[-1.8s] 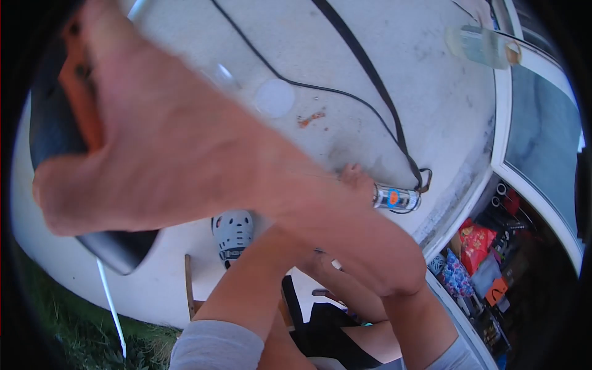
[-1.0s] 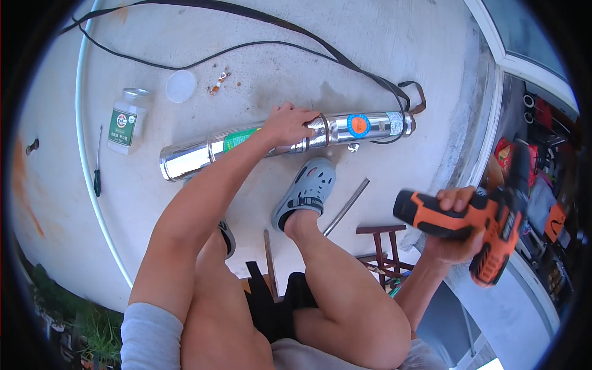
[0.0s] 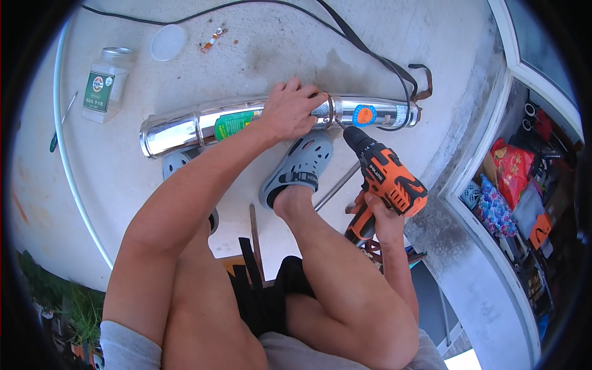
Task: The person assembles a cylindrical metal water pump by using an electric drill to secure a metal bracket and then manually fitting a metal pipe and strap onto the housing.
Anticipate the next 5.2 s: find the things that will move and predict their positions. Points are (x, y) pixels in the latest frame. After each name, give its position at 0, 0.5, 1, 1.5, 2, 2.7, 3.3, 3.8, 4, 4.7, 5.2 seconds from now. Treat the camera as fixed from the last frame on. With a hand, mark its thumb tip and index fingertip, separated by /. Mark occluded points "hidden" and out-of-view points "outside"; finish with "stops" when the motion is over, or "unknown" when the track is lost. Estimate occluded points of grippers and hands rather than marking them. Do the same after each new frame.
orange and black cordless drill: (386, 182) (374, 179) (376, 177) (368, 177) (370, 172) (378, 165) (377, 179) (372, 179) (371, 178) (376, 172) (372, 170)
right hand: (366, 197)/(366, 187) (360, 197)/(362, 186) (361, 195)/(363, 183) (355, 196)/(357, 180) (358, 197)/(360, 178) (367, 189)/(365, 173) (369, 202)/(368, 180) (359, 202)/(360, 182) (354, 201)/(357, 185) (361, 195)/(361, 177) (358, 192)/(358, 180)

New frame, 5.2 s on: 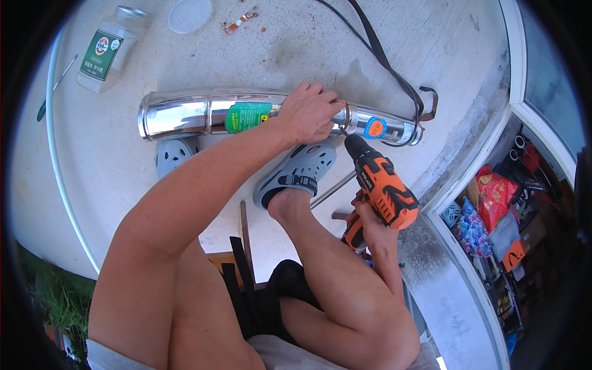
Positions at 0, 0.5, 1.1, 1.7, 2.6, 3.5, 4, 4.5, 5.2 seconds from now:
orange and black cordless drill: (381, 188) (383, 187) (365, 199) (359, 181) (384, 162) (405, 163) stops
cylindrical steel water pump: (284, 117) (283, 118) (298, 114) (308, 100) (309, 102) (291, 111) (293, 111) (295, 108) (301, 107)
small rusty screw: hidden hidden hidden hidden hidden (286, 48) (280, 38) (356, 129) (342, 113)
left hand: (326, 120)/(338, 107) (323, 120)/(337, 107) (315, 132)/(336, 100) (313, 120)/(331, 82) (311, 121)/(324, 84) (318, 131)/(328, 99) (335, 126)/(335, 96) (317, 129)/(333, 92) (316, 125)/(331, 90)
right hand: (360, 205)/(360, 193) (366, 207)/(369, 191) (343, 203)/(351, 203) (348, 179)/(363, 177) (368, 161)/(382, 159) (286, 62)/(283, 53) (273, 39)/(276, 36) (361, 134)/(361, 128) (344, 123)/(347, 115)

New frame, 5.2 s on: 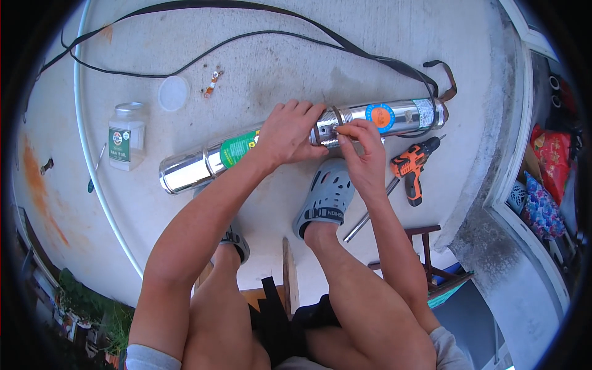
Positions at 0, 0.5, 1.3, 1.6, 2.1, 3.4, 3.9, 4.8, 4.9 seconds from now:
orange and black cordless drill: (412, 165) (412, 165) (412, 165) (412, 165) (412, 165) (393, 180) (384, 176) (373, 184) (372, 184)
small rusty screw: (337, 129) (326, 129) (325, 127) (324, 124) hidden hidden hidden hidden hidden
left hand: (322, 149)/(322, 109) (327, 146)/(323, 109) (323, 137)/(323, 104) (321, 128)/(323, 106) (320, 130)/(322, 107) (326, 130)/(328, 109) stops
right hand: (343, 138)/(342, 129) (331, 136)/(332, 128) (331, 136)/(329, 126) (329, 135)/(328, 125) (421, 173)/(439, 158) (392, 209)/(398, 197) (387, 207)/(392, 191) (390, 214)/(387, 166) (389, 213)/(386, 165)

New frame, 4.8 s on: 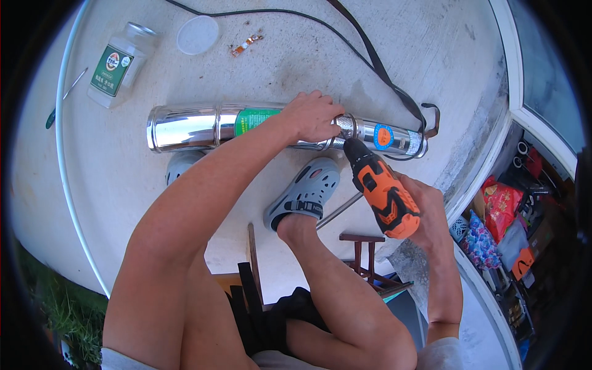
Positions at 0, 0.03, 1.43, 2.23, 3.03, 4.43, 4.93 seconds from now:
orange and black cordless drill: (384, 192) (383, 192) (385, 197) (370, 196) (362, 193) stops
small rusty screw: hidden hidden (340, 113) (336, 130) stops
left hand: (336, 130)/(339, 115) (336, 131)/(339, 116) (336, 116)/(341, 113) (328, 128)/(331, 126) (326, 130)/(331, 127) (330, 123)/(325, 121) (328, 130)/(332, 126)
right hand: (382, 219)/(390, 180) (382, 218)/(389, 179) (368, 214)/(374, 202) (359, 213)/(366, 201) (352, 210)/(361, 197) (355, 210)/(364, 196) (355, 215)/(364, 201)

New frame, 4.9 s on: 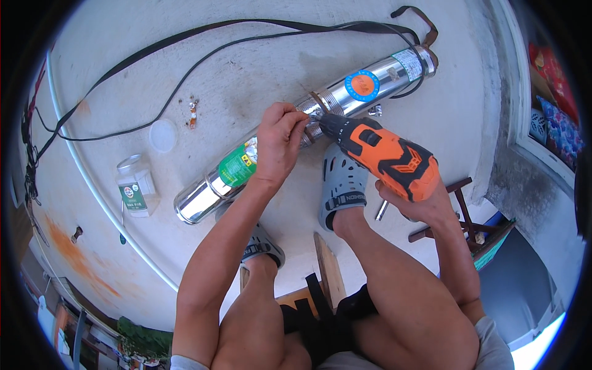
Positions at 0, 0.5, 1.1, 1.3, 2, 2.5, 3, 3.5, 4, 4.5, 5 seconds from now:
orange and black cordless drill: (387, 159) (385, 158) (382, 161) (378, 159) (368, 163) (363, 158) (297, 167) (295, 165) (291, 164) (276, 184) (467, 163)
left hand: (304, 123)/(304, 118) (306, 125)/(304, 118) (309, 124)/(306, 117) (311, 123)/(307, 116) (313, 124)/(310, 116) (316, 124)/(312, 116) (317, 121)/(315, 116) (307, 146)/(289, 107) (307, 149)/(288, 114) stops
right hand: (376, 193)/(382, 170) (378, 194)/(384, 173) (384, 193)/(390, 173) (385, 191)/(391, 172) (384, 191)/(391, 172) (389, 182)/(393, 163) (407, 141)/(380, 108) (399, 155)/(387, 134) (402, 150)/(388, 132) (387, 158)/(377, 140) (463, 176)/(466, 162)

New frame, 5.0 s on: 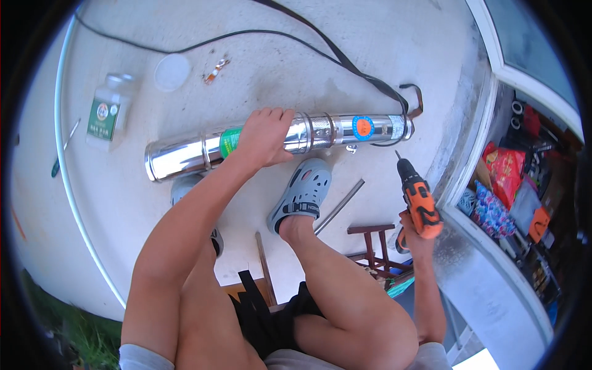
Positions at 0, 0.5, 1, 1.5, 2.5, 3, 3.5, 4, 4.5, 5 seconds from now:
orange and black cordless drill: (419, 203) (371, 205) (366, 206) (375, 208) stops
cylindrical steel water pump: (282, 137) (278, 135) (277, 131) (279, 131) (274, 130) (278, 129) (280, 131) (278, 134) (285, 149) (296, 152)
black power cable: (250, 31) (250, 31) (250, 31) (250, 31) (287, 27) (299, 34) (328, 40) (326, 36) (334, 33) (334, 33)
left hand: (285, 153)/(289, 116) (275, 156)/(279, 112) (273, 154)/(277, 111) (271, 154)/(278, 111) (269, 155)/(276, 111) (268, 156)/(274, 111) (268, 156)/(274, 111) (270, 157)/(276, 112) (273, 170)/(285, 128) (275, 170)/(270, 152)
right hand: (404, 216)/(408, 206) (359, 214)/(377, 210) (354, 216)/(375, 211) (388, 150)/(395, 153) (404, 128)/(403, 128) (393, 140)/(393, 135) (399, 137)/(403, 125) (404, 125)/(399, 130) (399, 122)/(393, 125) (433, 139)/(426, 129)

